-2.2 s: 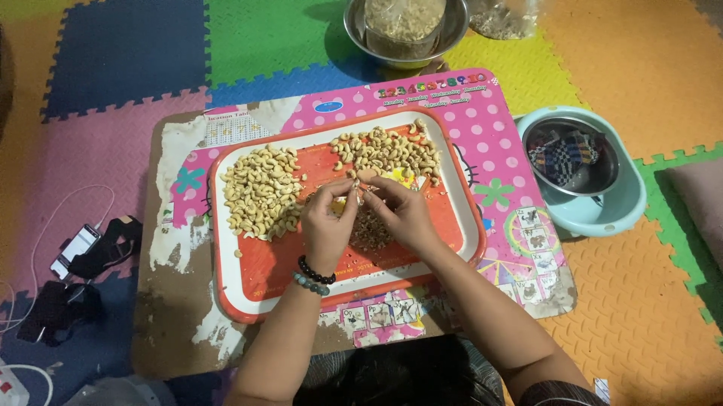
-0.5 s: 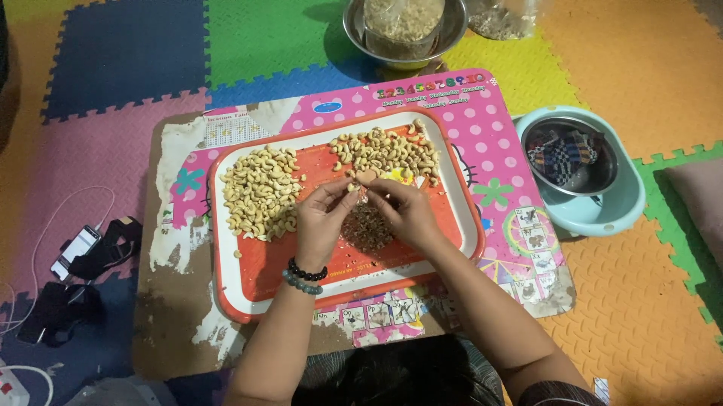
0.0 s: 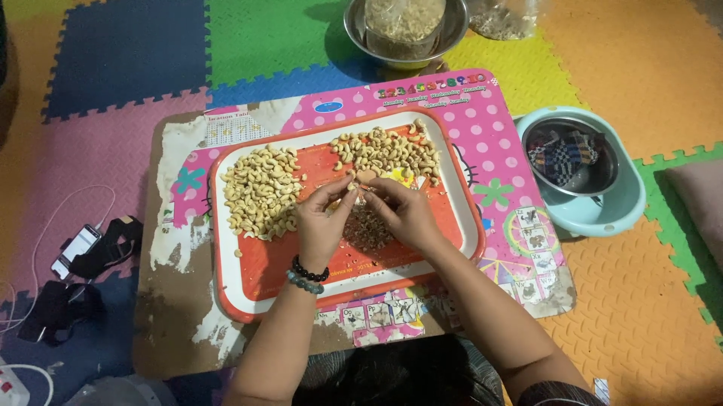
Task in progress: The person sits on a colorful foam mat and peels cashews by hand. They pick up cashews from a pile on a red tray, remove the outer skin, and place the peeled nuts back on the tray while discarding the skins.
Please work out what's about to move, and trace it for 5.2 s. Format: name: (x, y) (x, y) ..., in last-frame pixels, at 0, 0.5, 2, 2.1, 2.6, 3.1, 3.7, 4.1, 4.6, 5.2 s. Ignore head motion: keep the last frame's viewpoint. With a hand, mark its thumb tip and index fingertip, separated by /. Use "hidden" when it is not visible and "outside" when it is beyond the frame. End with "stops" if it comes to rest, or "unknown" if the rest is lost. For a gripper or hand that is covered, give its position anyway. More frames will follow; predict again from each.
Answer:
left hand: (356, 192)/(349, 177) (356, 193)/(352, 177) (351, 188)/(351, 175) (350, 187)/(350, 176) (350, 187)/(353, 179) (352, 187)/(355, 177) (350, 190)/(352, 184) (351, 190)/(355, 191) (351, 190)/(355, 193) (351, 189)/(352, 183)
right hand: (366, 196)/(367, 182) (370, 190)/(367, 180) (365, 200)/(366, 187) (367, 201)/(364, 189) (366, 200)/(361, 198) (365, 192)/(363, 182) (365, 206)/(368, 181) (366, 201)/(367, 183) (375, 198)/(368, 191) (368, 204)/(371, 180)

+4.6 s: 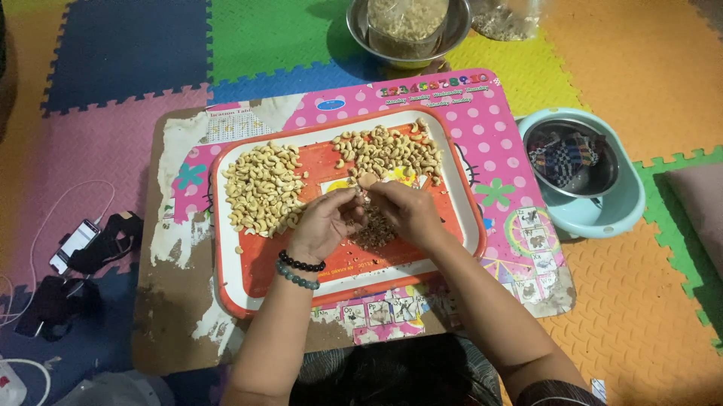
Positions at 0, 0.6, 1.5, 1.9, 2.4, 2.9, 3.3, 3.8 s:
right hand: (376, 196)/(369, 189) (370, 203)/(372, 179) (373, 206)/(371, 183) (372, 202)/(368, 184) (373, 193)/(367, 188) (371, 192)/(368, 177) (369, 197)/(368, 180) (377, 188)/(375, 174)

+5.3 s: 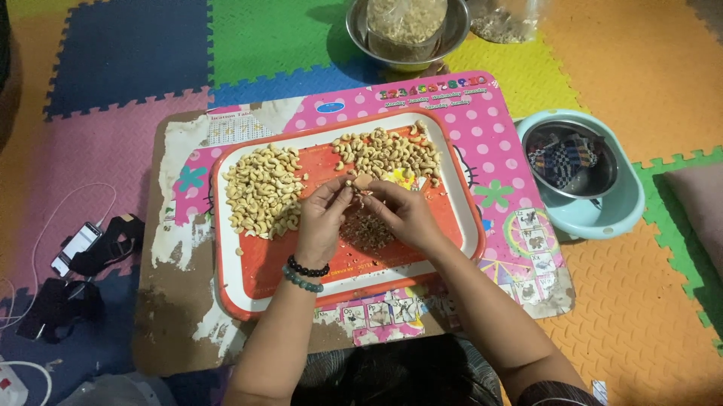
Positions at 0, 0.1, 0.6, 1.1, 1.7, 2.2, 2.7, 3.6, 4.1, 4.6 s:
cashew nut: (350, 185) (350, 185) (352, 186) (355, 190) (358, 190) (363, 192) (362, 194) (358, 190) (358, 190) (351, 184)
left hand: (354, 187)/(354, 175) (353, 187)/(354, 174) (352, 191)/(353, 179) (351, 193)/(355, 184) (353, 191)/(358, 191) (357, 195)/(359, 191) (358, 197)/(359, 187) (353, 190)/(354, 183) (354, 191)/(354, 183) (351, 190)/(350, 177)

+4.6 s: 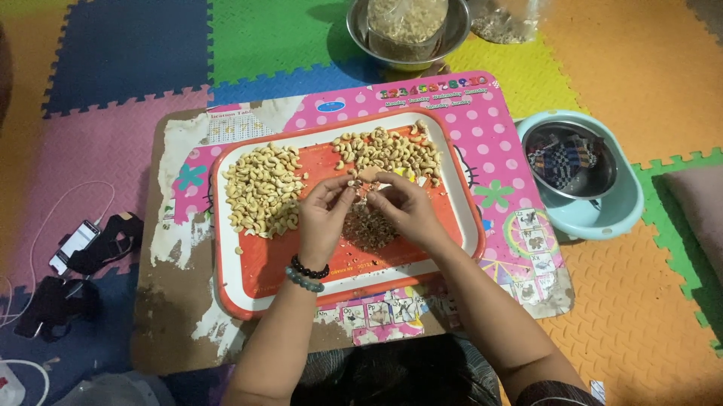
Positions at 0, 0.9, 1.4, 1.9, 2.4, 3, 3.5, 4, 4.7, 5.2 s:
cashew nut: (352, 184) (356, 186) (291, 170) hidden hidden hidden hidden hidden hidden hidden
small dark peeling knife: (374, 186) (400, 208) (446, 156) (414, 172) (395, 182) (371, 190) (373, 189) stops
left hand: (353, 190)/(351, 176) (353, 190)/(352, 187) (295, 176)/(292, 164) (359, 194)/(360, 183) (363, 196)/(362, 184) (363, 193)/(355, 178) (363, 192)/(357, 174) (364, 192)/(358, 178) stops
right hand: (369, 199)/(373, 179) (370, 193)/(364, 186) (438, 161)/(449, 127) (409, 182)/(406, 152) (376, 192)/(389, 155) (368, 198)/(368, 183) (368, 196)/(368, 182) (371, 195)/(372, 183) (370, 192)/(369, 188) (372, 201)/(374, 180)

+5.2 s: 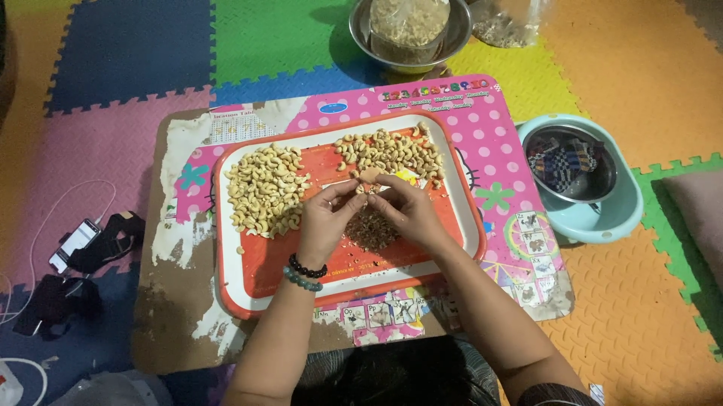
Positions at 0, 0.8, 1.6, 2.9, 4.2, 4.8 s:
small dark peeling knife: (378, 189) (379, 189) (380, 190) (377, 190) (449, 156) (428, 176)
left hand: (367, 197)/(359, 183) (364, 196)/(357, 180) (366, 198)/(358, 182) (362, 194)/(361, 186) (333, 184)/(332, 171) (364, 196)/(367, 184)
right hand: (372, 201)/(375, 180) (372, 197)/(371, 181) (372, 197)/(374, 182) (368, 198)/(369, 181) (439, 159)/(447, 136) (408, 190)/(418, 155)

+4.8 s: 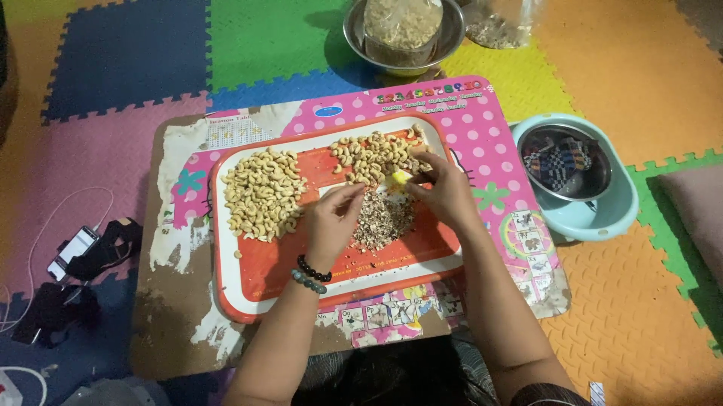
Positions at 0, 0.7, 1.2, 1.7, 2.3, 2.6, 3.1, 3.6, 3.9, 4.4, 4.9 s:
cashew nut: (409, 184) (356, 187) (359, 190) (358, 190) (357, 191) (357, 191) (357, 187) (349, 188) (352, 189) (357, 190) (359, 189)
small dark peeling knife: (425, 176) (376, 187) (373, 191) (394, 207) (372, 191) (394, 207) (395, 207) (365, 196) (370, 191) (398, 207) (373, 189)
left hand: (360, 197)/(364, 185) (351, 189)/(355, 184) (356, 193)/(354, 187) (361, 193)/(358, 192) (358, 194)/(353, 185) (359, 197)/(354, 188) (359, 192)/(356, 190) (345, 186)/(350, 184) (347, 186)/(353, 185) (357, 197)/(354, 189) (356, 194)/(353, 184)
right hand: (405, 190)/(414, 156) (376, 198)/(372, 178) (369, 204)/(369, 183) (373, 200)/(370, 193) (368, 205)/(368, 182) (370, 202)/(369, 192) (373, 193)/(365, 191) (364, 201)/(363, 188) (366, 200)/(367, 182) (373, 199)/(367, 193) (368, 194)/(367, 180)

